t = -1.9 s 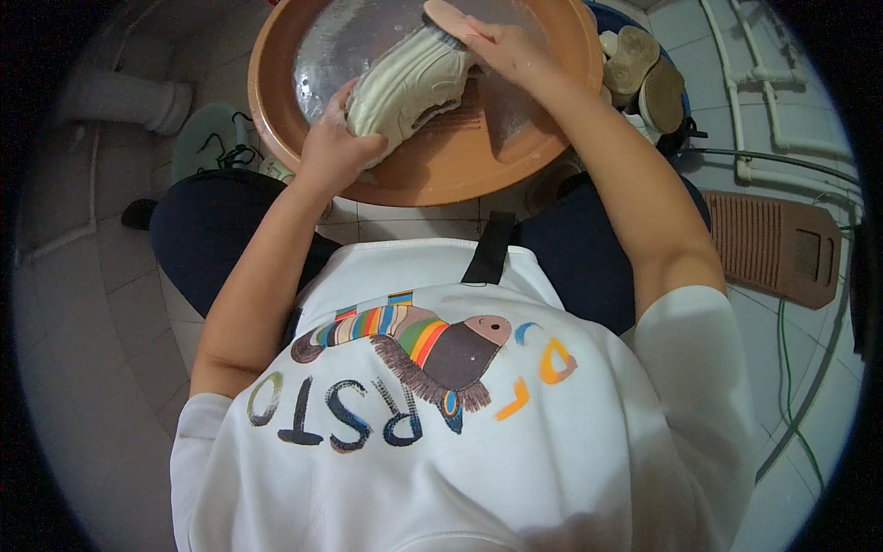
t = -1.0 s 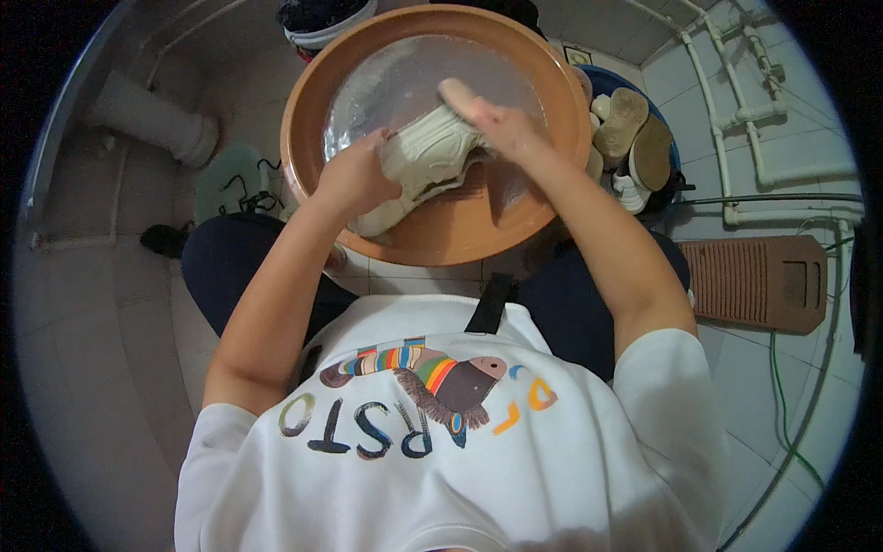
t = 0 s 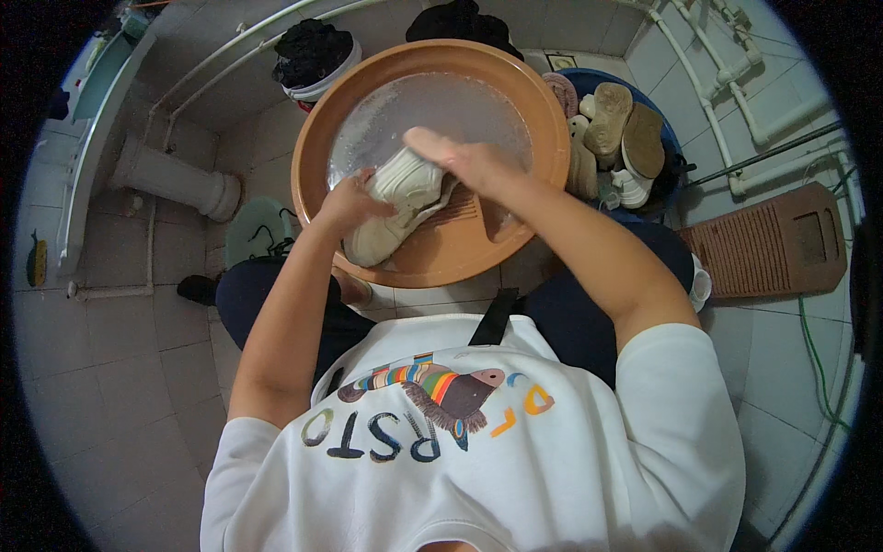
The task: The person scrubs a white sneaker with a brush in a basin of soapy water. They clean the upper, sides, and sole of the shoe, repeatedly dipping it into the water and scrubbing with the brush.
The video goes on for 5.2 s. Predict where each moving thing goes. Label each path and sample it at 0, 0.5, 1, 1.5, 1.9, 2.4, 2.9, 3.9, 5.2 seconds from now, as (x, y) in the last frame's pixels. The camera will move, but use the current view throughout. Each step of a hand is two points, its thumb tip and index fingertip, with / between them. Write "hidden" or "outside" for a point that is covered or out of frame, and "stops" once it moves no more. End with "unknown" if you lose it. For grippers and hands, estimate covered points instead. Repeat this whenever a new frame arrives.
white sneaker: (400, 201) (416, 179) (402, 150) (391, 156) (388, 142) (375, 171) (403, 186) (409, 196) (410, 204)
pink scrub brush: (430, 146) (474, 114) (434, 68) (389, 102) (383, 90) (415, 134) (385, 198) (411, 163) (400, 181)
left hand: (393, 213)/(374, 176) (388, 196)/(375, 168) (409, 142)/(359, 95) (381, 146)/(353, 108) (388, 131)/(329, 100) (383, 196)/(303, 149) (394, 228)/(371, 207) (390, 211)/(381, 194) (398, 226)/(382, 189)
right hand: (436, 149)/(450, 159) (471, 114)/(477, 120) (436, 99)/(438, 88) (422, 128)/(418, 98) (418, 122)/(415, 88) (426, 149)/(425, 131) (409, 208)/(403, 192) (428, 174)/(447, 170) (412, 196)/(436, 179)

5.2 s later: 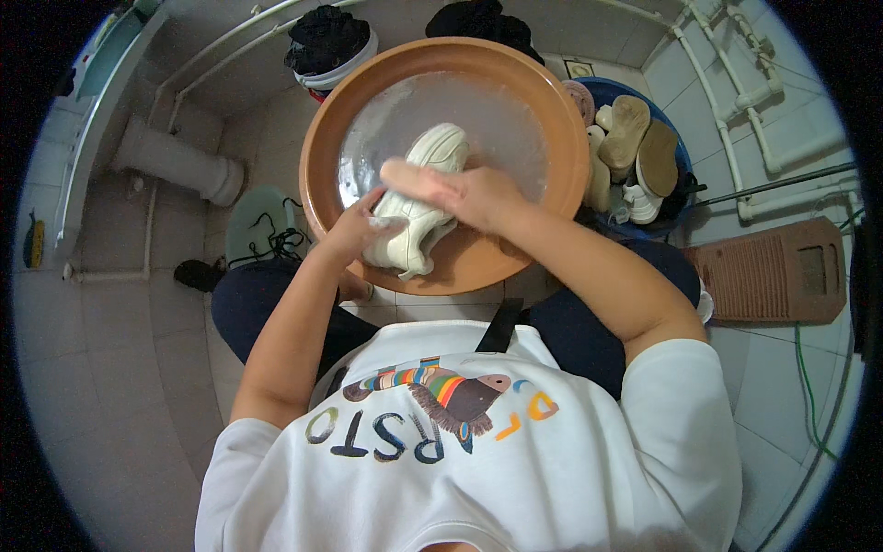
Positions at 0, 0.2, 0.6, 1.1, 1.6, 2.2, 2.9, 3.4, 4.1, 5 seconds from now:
white sneaker: (419, 204) (420, 201) (422, 201) (420, 187) (412, 200) (420, 197) (433, 206) (406, 181) (423, 164) (409, 153)
pink scrub brush: (411, 181) (459, 129) (458, 131) (401, 197) (414, 166) (440, 141) (484, 121) (401, 86) (392, 95) (416, 88)
left hand: (406, 227)/(390, 187) (411, 229)/(396, 180) (414, 231)/(398, 187) (408, 234)/(385, 192) (408, 236)/(386, 192) (417, 234)/(395, 191) (429, 223)/(410, 169) (425, 143)/(399, 101) (418, 127)/(383, 91) (390, 148)/(345, 118)
right hand: (424, 199)/(448, 181) (469, 139)/(467, 126) (472, 151)/(478, 142) (429, 211)/(428, 193) (426, 178)/(450, 171) (458, 164)/(467, 148) (479, 125)/(486, 127) (442, 118)/(447, 80) (439, 122)/(437, 82) (439, 120)/(443, 93)

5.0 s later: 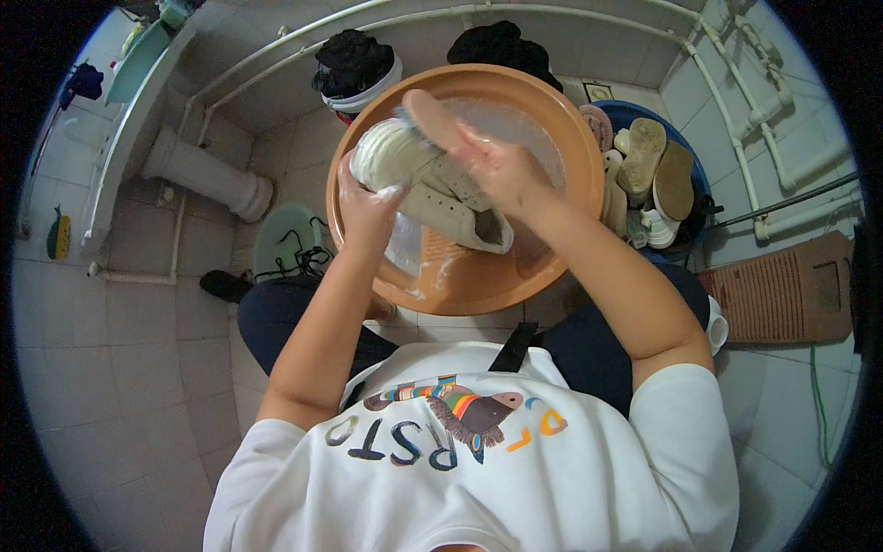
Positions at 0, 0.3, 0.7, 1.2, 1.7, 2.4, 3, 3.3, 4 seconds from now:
white sneaker: (428, 184) (408, 195) (405, 207) (407, 216) (437, 224) (431, 229) (438, 211) (427, 220) (424, 220)
pink scrub brush: (432, 121) (435, 151) (394, 175) (393, 188) (471, 169) (449, 177) (410, 215) (451, 181) (437, 193)
left hand: (410, 178)/(367, 149) (387, 195)/(344, 168) (392, 208)/(340, 175) (398, 240)/(358, 206) (411, 273)/(386, 230) (409, 268)/(383, 228) (412, 258)/(385, 222) (412, 256)/(385, 222) (412, 258)/(380, 212)
right hand: (454, 152)/(459, 125) (453, 177)/(456, 151) (422, 205)/(419, 172) (426, 205)/(425, 180) (480, 181)/(483, 180) (470, 193)/(480, 183) (428, 234)/(449, 220) (470, 193)/(478, 191) (460, 208)/(461, 197)

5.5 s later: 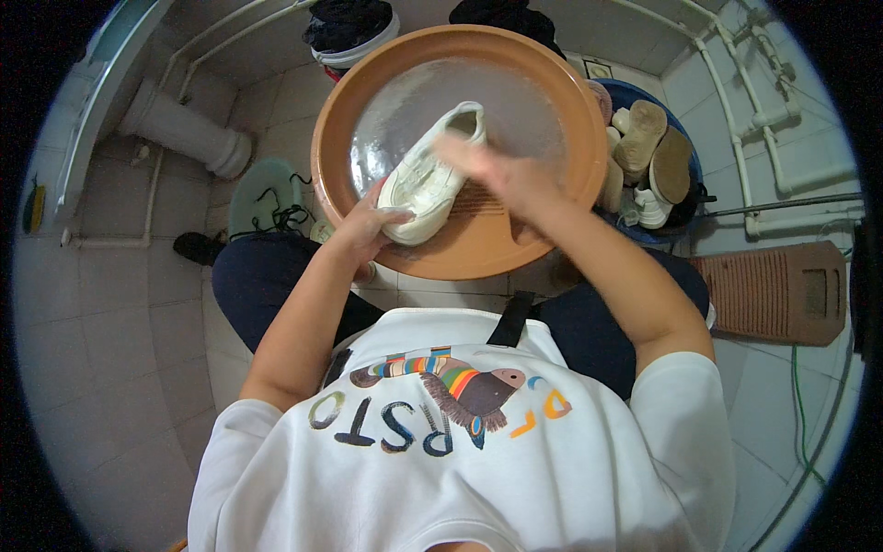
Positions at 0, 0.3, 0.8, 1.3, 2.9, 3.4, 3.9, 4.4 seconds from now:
white sneaker: (429, 177) (431, 174) (434, 169) (434, 165) (428, 168) (469, 159) (474, 125) (449, 96)
pink scrub brush: (459, 153) (480, 133) (434, 181) (398, 213) (455, 124) (522, 89) (513, 41) (475, 51)
left hand: (411, 219)/(399, 177) (405, 210)/(401, 180) (397, 195)/(398, 182) (391, 194)/(398, 191) (384, 196)/(412, 200) (434, 178)/(439, 164) (464, 87)/(469, 90) (415, 83)/(438, 75)
right hand: (474, 171)/(477, 161) (491, 154)/(509, 147) (453, 197)/(453, 178) (430, 229)/(422, 202) (476, 146)/(481, 129) (522, 87)/(508, 97) (495, 90)/(519, 52) (493, 102)/(488, 75)

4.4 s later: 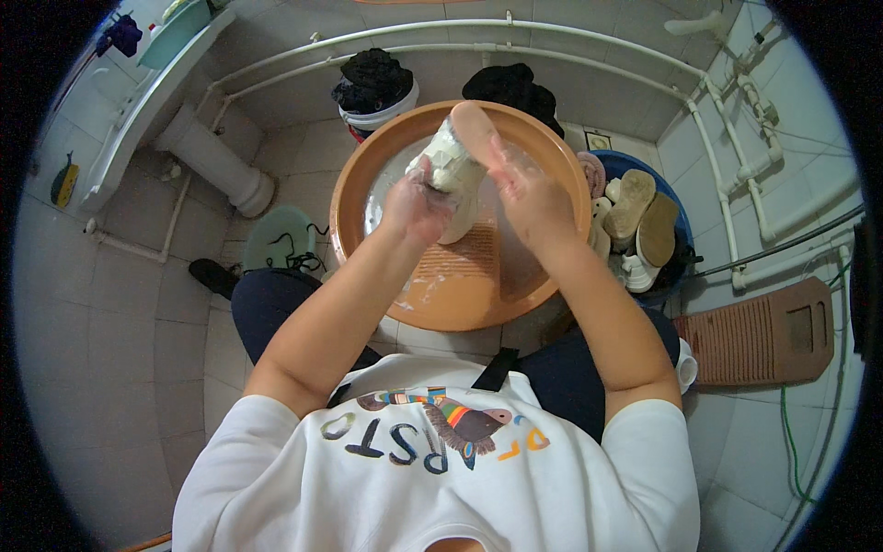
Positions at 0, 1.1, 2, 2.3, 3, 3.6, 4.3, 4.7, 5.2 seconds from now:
white sneaker: (453, 170) (447, 215) (435, 254) (441, 250) (430, 246) (446, 263) (446, 261) stops
pink scrub brush: (475, 132) (450, 193) (432, 240) (441, 218) (470, 203) (456, 230) (457, 238) (458, 231) (491, 203)
left hand: (426, 156)/(446, 151) (448, 241)/(460, 216) (442, 288)/(442, 263) (449, 278)/(446, 261) (423, 268)/(418, 249) (423, 294)/(416, 271) (429, 291)/(423, 274) stops
right hand: (486, 178)/(485, 154) (483, 214)/(481, 198) (462, 254)/(460, 234) (461, 243)/(458, 224) (476, 229)/(472, 210) (474, 241)/(479, 236) (481, 243)/(491, 243) (485, 234)/(492, 235) (495, 216)/(504, 224)

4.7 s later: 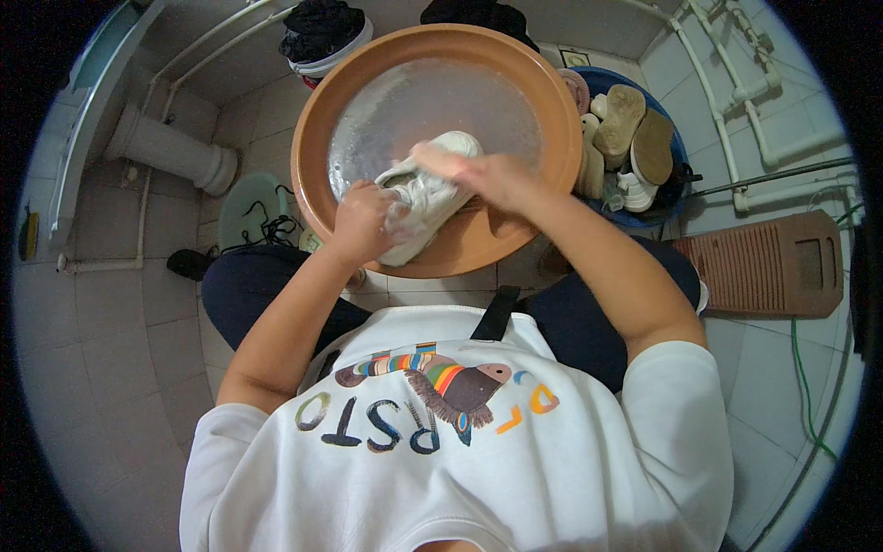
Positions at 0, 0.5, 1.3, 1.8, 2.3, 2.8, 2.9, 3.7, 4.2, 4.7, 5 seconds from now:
white sneaker: (428, 196) (431, 191) (426, 192) (426, 192) (429, 193) (433, 189) (431, 193) (401, 173) (410, 192) (418, 195) (401, 187)
pink scrub brush: (437, 161) (471, 127) (435, 142) (394, 173) (442, 138) (471, 137) (434, 172) (392, 199) (447, 122) (446, 134) (453, 125)
left hand: (415, 229)/(404, 216) (418, 228)/(407, 216) (420, 227)/(409, 217) (424, 227)/(408, 220) (422, 225)/(407, 218) (421, 219)/(406, 213) (414, 214)/(400, 209) (370, 190)/(369, 196) (382, 189)/(383, 193) (386, 187)/(392, 191) (371, 203)/(374, 190)
right hand: (468, 161)/(476, 162) (477, 141)/(488, 149) (446, 164)/(459, 162) (427, 173)/(438, 169) (456, 150)/(467, 145) (474, 155)/(488, 152) (457, 185)/(460, 173) (426, 196)/(425, 182) (464, 145)/(464, 141) (454, 158)/(453, 147) (460, 150)/(462, 141)

